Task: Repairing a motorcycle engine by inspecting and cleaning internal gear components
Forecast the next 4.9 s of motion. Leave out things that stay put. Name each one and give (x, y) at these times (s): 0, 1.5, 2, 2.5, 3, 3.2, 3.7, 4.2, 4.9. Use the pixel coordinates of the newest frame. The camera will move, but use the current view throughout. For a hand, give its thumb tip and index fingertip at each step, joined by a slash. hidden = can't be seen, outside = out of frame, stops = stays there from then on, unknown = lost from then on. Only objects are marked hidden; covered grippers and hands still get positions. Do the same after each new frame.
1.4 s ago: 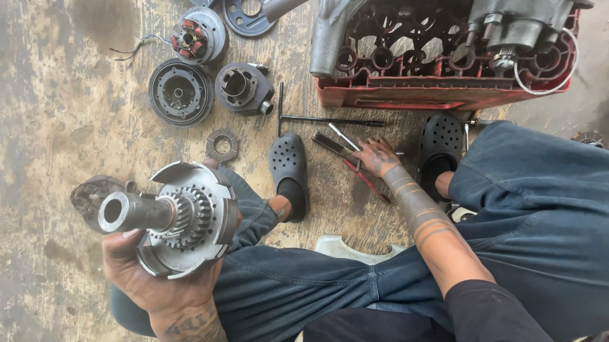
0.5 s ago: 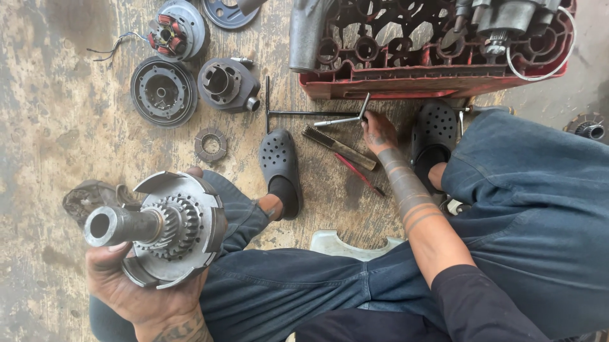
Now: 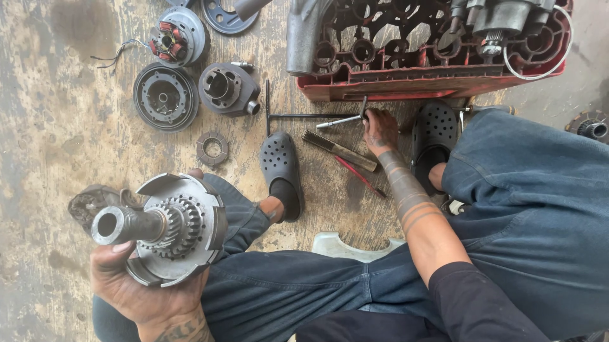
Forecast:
metal clutch basket with gear shaft: (171, 228) (169, 229) (179, 222) (197, 210) (197, 209) (199, 209) (206, 204) (201, 209) (200, 213)
silver three-way socket wrench: (362, 117) (364, 102) stops
wooden-handled wire brush: (340, 151) (340, 151) (340, 151) (340, 151) (338, 150) (337, 151) (337, 147) (315, 137) (310, 138)
left hand: (121, 241)/(144, 194) (120, 243)/(123, 194) (134, 239)/(165, 182) (158, 220)/(182, 182) (159, 219)/(185, 174) (163, 219)/(184, 176) (166, 215)/(182, 186) (163, 219)/(176, 185) (166, 223)/(167, 178)
right hand: (368, 122)/(367, 120) (365, 104)/(372, 101) (360, 102)/(366, 109) (365, 110)/(377, 100) (338, 158)/(343, 139) (337, 161)/(344, 141) (340, 151)/(340, 146) (318, 144)/(321, 133) (313, 147)/(316, 137)

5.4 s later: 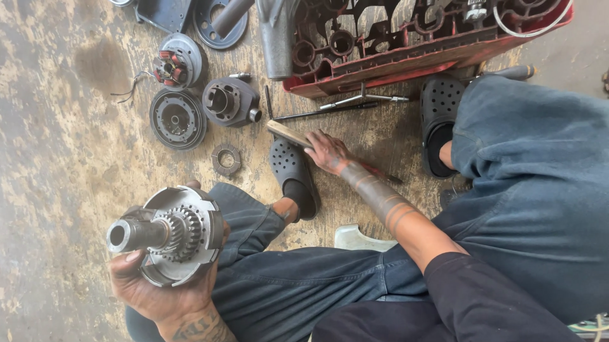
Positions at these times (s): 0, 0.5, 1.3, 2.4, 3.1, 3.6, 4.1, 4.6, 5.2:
metal clutch basket with gear shaft: (174, 234) (169, 239) (172, 232) (144, 214) (150, 291) outside (196, 221) (230, 252) (225, 290)
wooden-handled wire brush: (299, 139) (334, 137) (354, 152) stops
red toothbrush: (379, 172) (362, 169) (337, 165) hidden hidden outside hidden hidden hidden
left hand: (137, 249)/(146, 214) (131, 252)/(137, 218) (127, 244)/(155, 205) (59, 232)/(55, 173) (75, 323)/(49, 215) outside (122, 254)/(95, 147) (156, 291)/(106, 183) (156, 336)/(96, 216)
right hand: (305, 149)/(304, 137) (343, 139)/(338, 131) (341, 171)/(345, 169) unknown

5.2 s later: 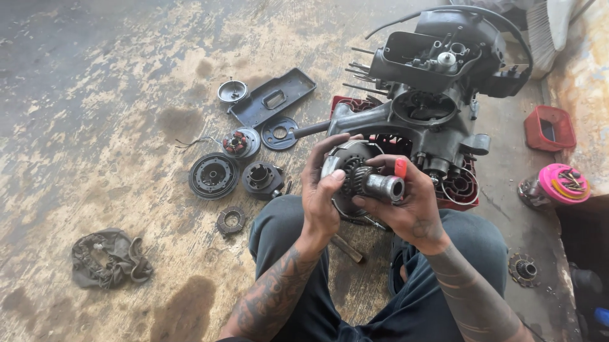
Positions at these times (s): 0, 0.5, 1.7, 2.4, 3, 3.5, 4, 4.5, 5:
metal clutch basket with gear shaft: (358, 178) (363, 181) (369, 172) (375, 178) (373, 180) (375, 181) stops
red toothbrush: (401, 168) (403, 169) (402, 156) (396, 161) (397, 164) (397, 164) (398, 166) (398, 168) (397, 173)
left hand: (338, 175)/(345, 132) (338, 175)/(346, 134) (352, 165)/(360, 132) (356, 169)/(365, 134) (351, 168)/(359, 134) (353, 167)/(361, 135) (353, 167)/(360, 136) (355, 168)/(363, 138) (356, 166)/(368, 137)
right hand: (351, 200)/(366, 163) (354, 201)/(370, 165) (364, 192)/(379, 154) (367, 195)/(383, 166) (371, 198)/(385, 168) stops

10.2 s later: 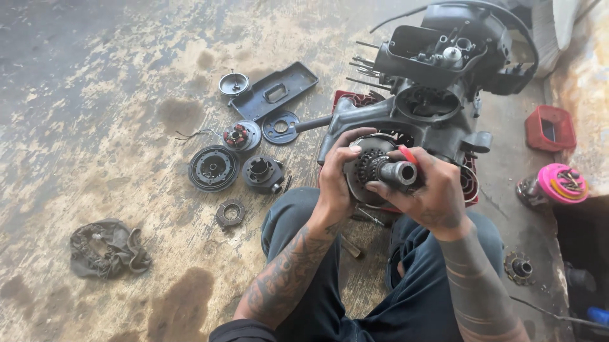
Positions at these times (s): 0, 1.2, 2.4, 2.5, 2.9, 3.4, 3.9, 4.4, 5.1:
metal clutch basket with gear shaft: (377, 169) (379, 163) (377, 170) (376, 168) (398, 164) (391, 173) (381, 168) (372, 166) (375, 168)
red toothbrush: (407, 155) (415, 154) (405, 177) (406, 176) (444, 165) (429, 182) (425, 183) (422, 180) (418, 182)
left hand: (359, 153)/(375, 126) (354, 147)/(370, 124) (357, 147)/(368, 131) (363, 148)/(376, 129) (405, 195)/(389, 135) (383, 182)/(397, 134) (369, 176)/(380, 125) (358, 174)/(370, 120) (362, 179)/(374, 123)
right hand: (376, 183)/(395, 158) (377, 178)/(394, 148) (368, 183)/(385, 160) (368, 181)/(387, 158) (399, 163)/(416, 153) (386, 187)/(402, 161) (379, 186)/(397, 159) (377, 185)/(395, 148) (375, 191)/(389, 150)

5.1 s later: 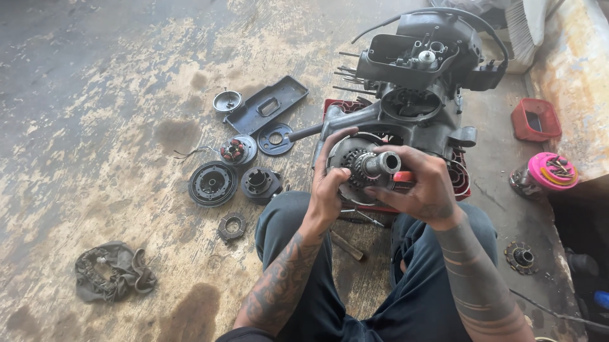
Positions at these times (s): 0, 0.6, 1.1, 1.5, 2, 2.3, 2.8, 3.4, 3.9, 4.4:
red toothbrush: (402, 177) (406, 175) (408, 178) (419, 188) (406, 187) (414, 188) (419, 196) (409, 201) (408, 200) (452, 176)
left hand: (349, 178)/(356, 126) (353, 178)/(361, 126) (350, 179)/(360, 126) (353, 179)/(363, 124) (351, 177)/(359, 126) (353, 181)/(364, 130) (354, 185)/(363, 133) (349, 180)/(356, 128) (348, 178)/(353, 127) (337, 170)/(351, 134)
right hand: (364, 189)/(372, 149) (370, 190)/(377, 146) (368, 191)/(379, 147) (371, 190)/(380, 156) (365, 188)/(374, 157) (370, 194)/(381, 158) (370, 192)/(390, 164) (370, 194)/(375, 163) (368, 194)/(374, 164) (437, 173)/(432, 152)

